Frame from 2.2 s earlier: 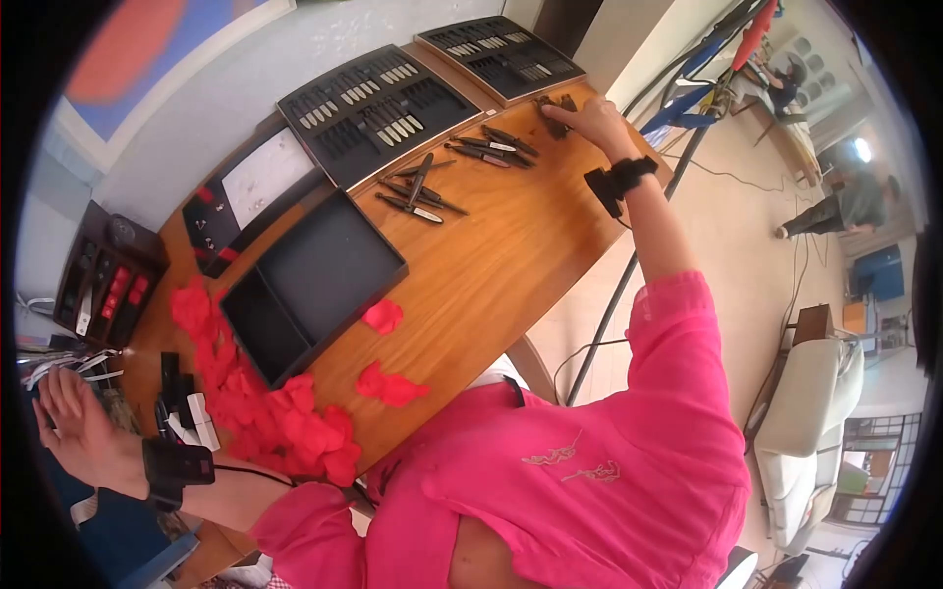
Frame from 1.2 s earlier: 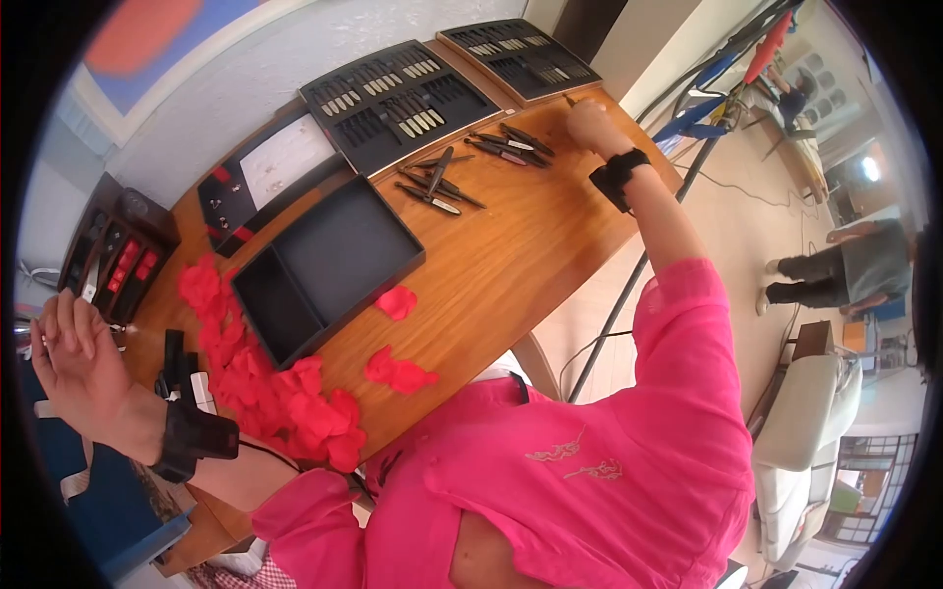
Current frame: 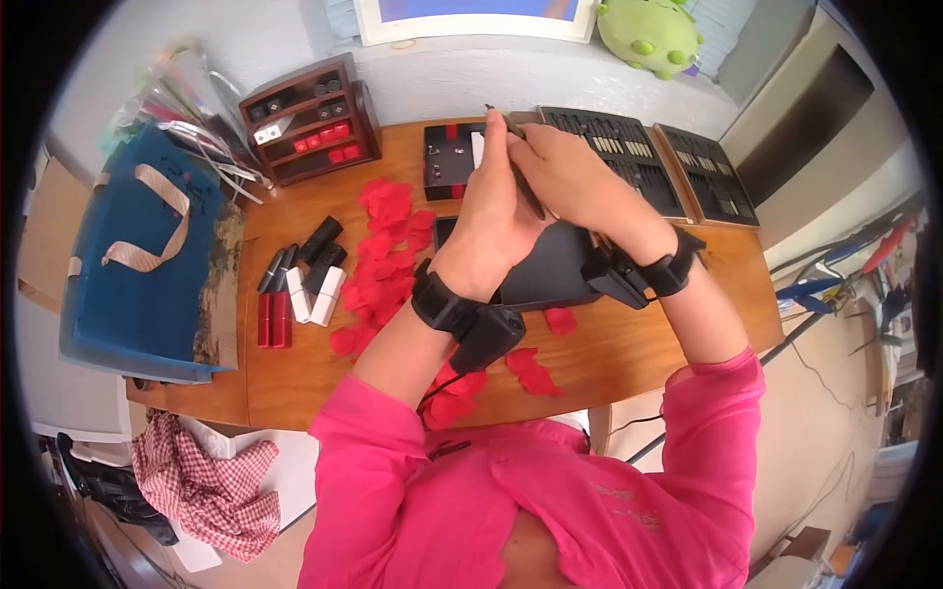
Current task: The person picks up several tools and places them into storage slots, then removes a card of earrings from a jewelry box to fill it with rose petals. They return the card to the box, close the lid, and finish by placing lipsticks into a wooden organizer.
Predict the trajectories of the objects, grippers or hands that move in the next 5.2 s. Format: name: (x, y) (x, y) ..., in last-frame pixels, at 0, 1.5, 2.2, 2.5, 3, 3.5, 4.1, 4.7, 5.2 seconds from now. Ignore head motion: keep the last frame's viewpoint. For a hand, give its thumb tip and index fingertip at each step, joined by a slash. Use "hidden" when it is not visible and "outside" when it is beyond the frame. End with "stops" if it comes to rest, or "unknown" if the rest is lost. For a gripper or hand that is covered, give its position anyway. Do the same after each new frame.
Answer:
first bunch of dark metal tools: (522, 177) (496, 178) (490, 179) (489, 175) (486, 178) (488, 180) (497, 183) (547, 182) (539, 189)
dark tool with silver tip: hidden (736, 207) (714, 188) hidden hidden hidden hidden hidden hidden
left hand: (489, 114)/(545, 132) (519, 137)/(528, 137) (509, 141)/(520, 142) (508, 144)/(521, 144) (504, 143)/(515, 146) (506, 147)/(518, 147) (516, 145)/(527, 147) (553, 141)/(579, 142) (552, 135)/(579, 145)
right hand: (508, 148)/(520, 161) (741, 194)/(734, 194) (711, 188)/(716, 193) (709, 188)/(716, 190) (712, 191)/(714, 191) (712, 189)/(710, 189) (716, 189)/(712, 197) (638, 156)/(621, 162) (590, 135)/(575, 143)

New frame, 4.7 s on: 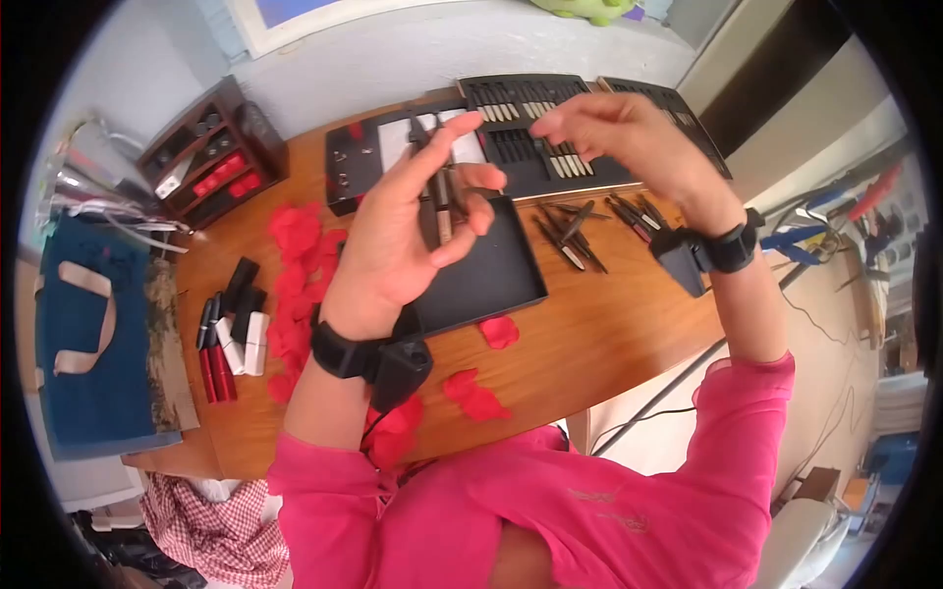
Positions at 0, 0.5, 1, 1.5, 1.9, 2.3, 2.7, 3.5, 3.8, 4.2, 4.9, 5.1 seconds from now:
first bunch of dark metal tools: (441, 184) (428, 197) (385, 177) (397, 179) (399, 177) hidden hidden (414, 186) (411, 186) (417, 186) (424, 189) (424, 196)
dark tool with silver tip: hidden (470, 126) (717, 121) (677, 143) hidden hidden hidden hidden hidden hidden hidden hidden
left hand: (431, 133)/(476, 121) (425, 125)/(476, 127) (389, 117)/(427, 125) (402, 128)/(432, 135) (401, 129)/(432, 137) unknown
right hand: (561, 125)/(542, 135) (477, 114)/(465, 127) (714, 115)/(709, 117) (674, 147)/(677, 143) (666, 147)/(670, 143) (673, 142)/(668, 139) (675, 144)/(666, 139) (679, 150)/(676, 151) (679, 145)/(666, 140) (666, 139)/(665, 142) (606, 112)/(597, 118) (467, 157)/(467, 159)

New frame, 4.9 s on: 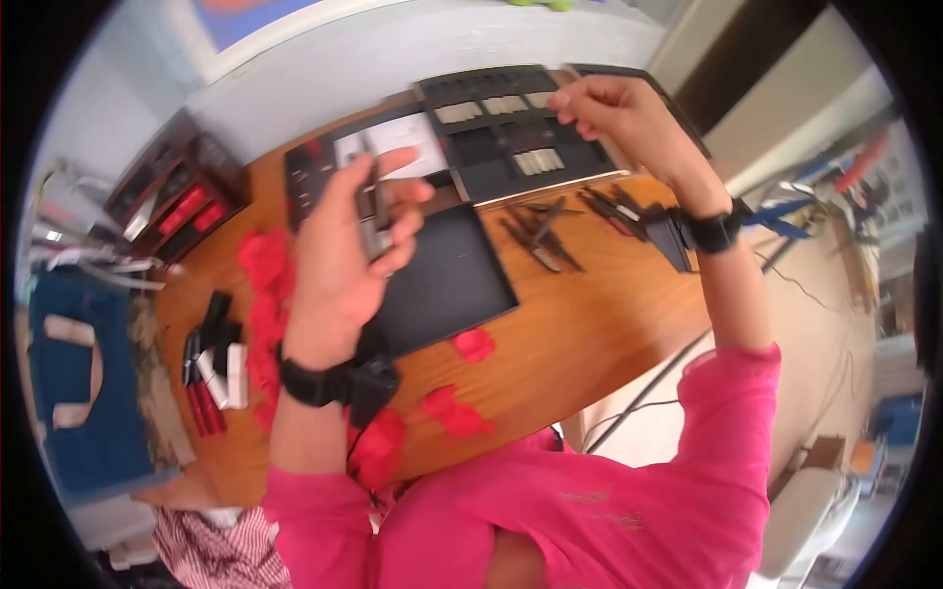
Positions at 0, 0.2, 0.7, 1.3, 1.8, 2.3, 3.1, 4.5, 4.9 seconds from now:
dark tool with silver tip: hidden (383, 184) (391, 184) (431, 119) (584, 61) (655, 141) hidden hidden hidden
left hand: (358, 158)/(412, 158) (359, 154)/(415, 155) (371, 155)/(421, 169) (399, 160)/(420, 167) (357, 159)/(384, 166) (357, 164)/(375, 172) (364, 167)/(380, 172) (389, 162)/(404, 150) (401, 174)/(423, 146)
right hand: (565, 103)/(558, 109) (409, 173)/(415, 172) (392, 129)/(409, 158) (449, 91)/(433, 119) (589, 79)/(571, 64) (657, 133)/(662, 129) (637, 130)/(641, 128) (613, 98)/(607, 97) (422, 173)/(421, 182)

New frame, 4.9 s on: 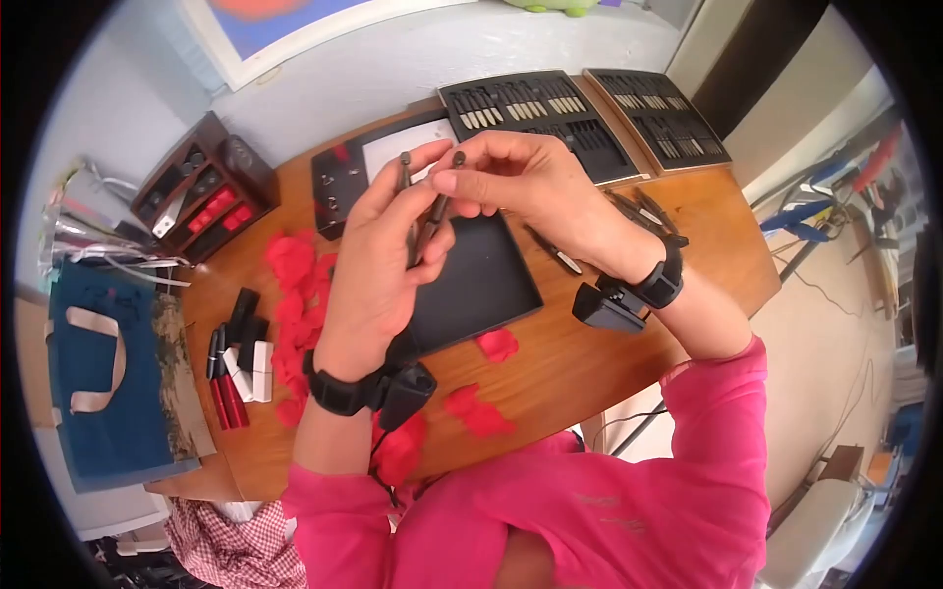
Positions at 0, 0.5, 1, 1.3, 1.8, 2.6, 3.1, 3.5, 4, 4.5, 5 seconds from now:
first bunch of dark metal tools: (411, 218) (397, 198) (378, 220) (385, 220) (389, 219) (394, 222) (397, 224) hidden hidden hidden hidden
dark tool with silver tip: (441, 202) (445, 165) (659, 91) (663, 143) hidden hidden hidden hidden hidden hidden hidden
dark tool with silver tip: hidden hidden hidden hidden hidden hidden hidden (462, 232) (505, 215) (519, 189) (514, 185)
left hand: (426, 178)/(447, 151) (421, 170)/(433, 177) (369, 154)/(402, 165) (382, 162)/(404, 169) (383, 165)/(406, 169) (393, 169)/(414, 170) (398, 169)/(417, 174) (416, 150)/(471, 162) (465, 180)/(483, 167) (490, 216)/(496, 212) (499, 224)/(490, 219)
right hand: (447, 177)/(445, 185) (469, 123)/(464, 116) (656, 92)/(662, 78) (659, 131)/(666, 127) (648, 133)/(653, 128) (651, 132)/(650, 129) (654, 130)/(651, 131) (580, 166)/(567, 157) (549, 191)/(532, 187) (552, 165)/(531, 164) (539, 169)/(511, 163)

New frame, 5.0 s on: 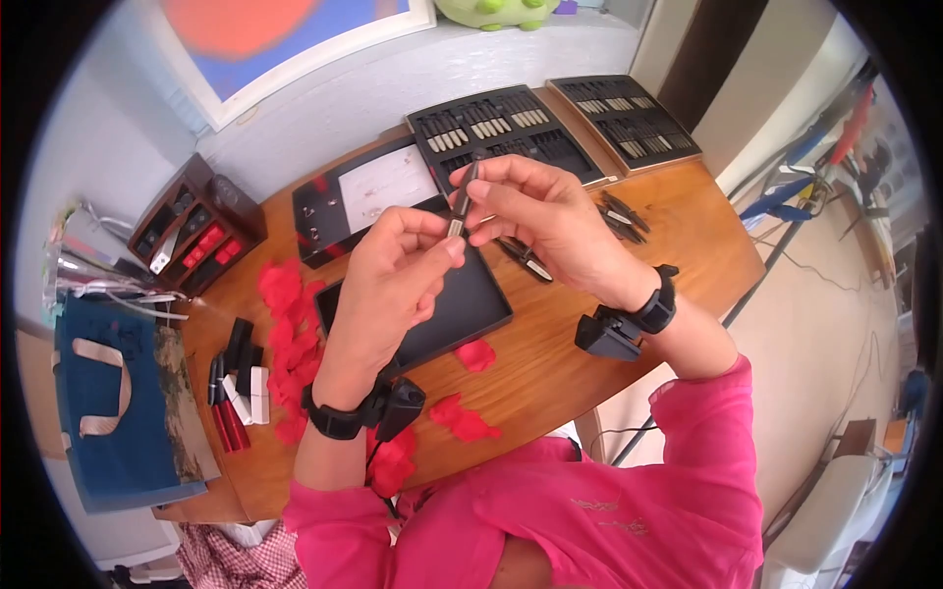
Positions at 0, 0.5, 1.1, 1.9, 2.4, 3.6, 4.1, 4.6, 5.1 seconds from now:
dark tool with silver tip: (463, 202) (480, 207) (484, 210) (618, 135) hidden hidden hidden hidden hidden
second bunch of dark metal tools: (623, 218) (623, 218) (623, 218) (623, 218) (623, 218) (623, 218) (600, 214) (592, 210) (368, 241)
left hand: (451, 240)/(445, 236) (465, 256)/(456, 251) (470, 260)/(464, 258) (443, 239)/(434, 223) (443, 237)/(437, 223) (451, 245)/(445, 231) (440, 249)/(436, 243) (402, 244)/(420, 233) (265, 185)/(322, 139)
right hand: (481, 185)/(459, 183) (485, 212)/(465, 210) (492, 215)/(484, 197) (618, 132)/(619, 127) (616, 135)/(615, 131) (618, 141)/(612, 135) (597, 223)/(621, 190) (609, 219)/(612, 209) (397, 198)/(376, 215)

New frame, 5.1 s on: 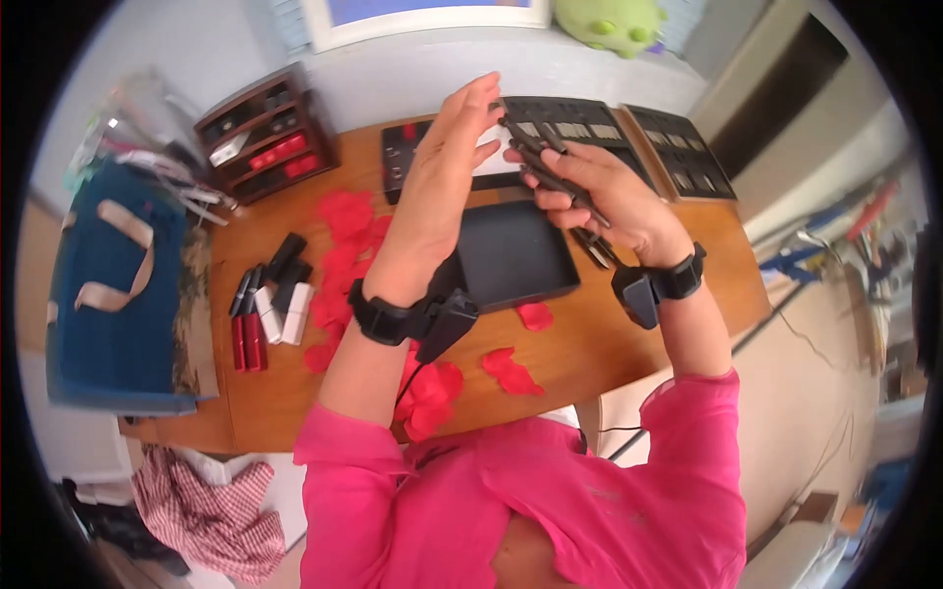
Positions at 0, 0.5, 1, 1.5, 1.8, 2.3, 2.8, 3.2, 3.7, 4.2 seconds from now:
second bunch of dark metal tools: (551, 168) (505, 129) (500, 181) (505, 192) (498, 197) (504, 186) (504, 181) (511, 159) (510, 159) (462, 181)
dark tool with silver tip: hidden hidden hidden (518, 166) (518, 155) (547, 145) (546, 140) (540, 134) (535, 129) (645, 150)
left hand: (465, 92)/(498, 82) (467, 103)/(502, 118) (495, 147)/(520, 149) (507, 155)/(524, 155) (499, 155)/(516, 164) (524, 144)/(528, 154) (535, 164)/(533, 162) (540, 171)/(530, 163) (536, 169)/(528, 166) (462, 134)/(468, 143)
right hand: (552, 151)/(521, 159) (495, 150)/(497, 124) (524, 158)/(510, 132) (528, 163)/(513, 132) (534, 147)/(514, 121) (552, 123)/(531, 93) (553, 121)/(534, 88) (550, 114)/(535, 101) (539, 130)/(529, 122) (645, 139)/(645, 138)

